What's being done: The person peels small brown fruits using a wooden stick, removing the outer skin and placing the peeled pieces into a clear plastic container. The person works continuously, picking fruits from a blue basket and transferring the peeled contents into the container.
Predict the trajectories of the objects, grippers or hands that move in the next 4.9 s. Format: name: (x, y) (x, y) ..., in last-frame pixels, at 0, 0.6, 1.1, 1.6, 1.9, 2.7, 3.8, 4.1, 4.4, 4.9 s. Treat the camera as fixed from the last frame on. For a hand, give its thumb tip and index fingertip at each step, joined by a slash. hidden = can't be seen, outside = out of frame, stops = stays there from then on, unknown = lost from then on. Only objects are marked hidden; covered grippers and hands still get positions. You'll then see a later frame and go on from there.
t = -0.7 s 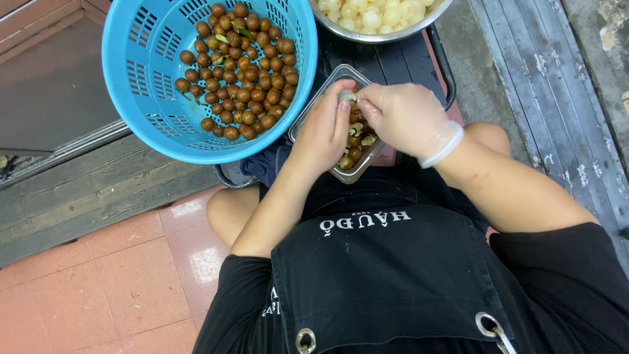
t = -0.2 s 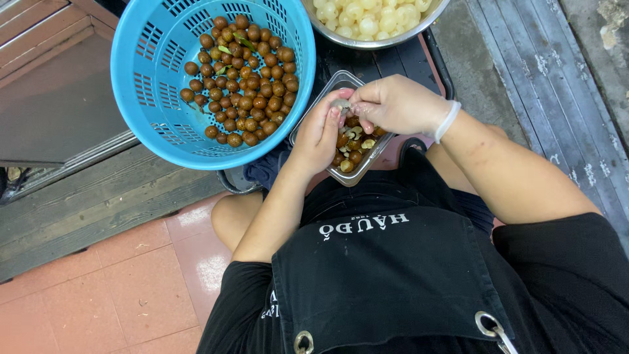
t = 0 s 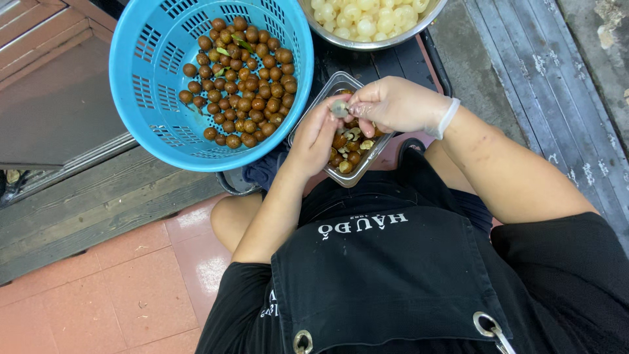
peeled whitish longan fruit: (339, 108) (334, 105) (338, 109) (340, 116) (336, 112) (331, 109) (342, 124) (334, 63) hidden hidden
thin wooden stick: hidden hidden hidden hidden hidden (343, 111) (356, 103) (369, 104) (377, 91) (400, 96)
left hand: (335, 114)/(349, 94) (334, 112)/(337, 93) (337, 118)/(343, 92) (335, 125)/(345, 99) (331, 120)/(343, 104) (328, 118)/(331, 114) (342, 128)/(342, 133) (330, 72)/(320, 76) (319, 15)/(310, 7) (297, 74)/(298, 47)
right hand: (349, 107)/(343, 120) (345, 112)/(352, 111) (350, 114)/(353, 114) (351, 118)/(354, 119) (349, 119)/(351, 124) (349, 117)/(350, 114) (342, 114)/(348, 119) (350, 112)/(365, 121) (363, 103)/(360, 94) (339, 126)/(320, 114)

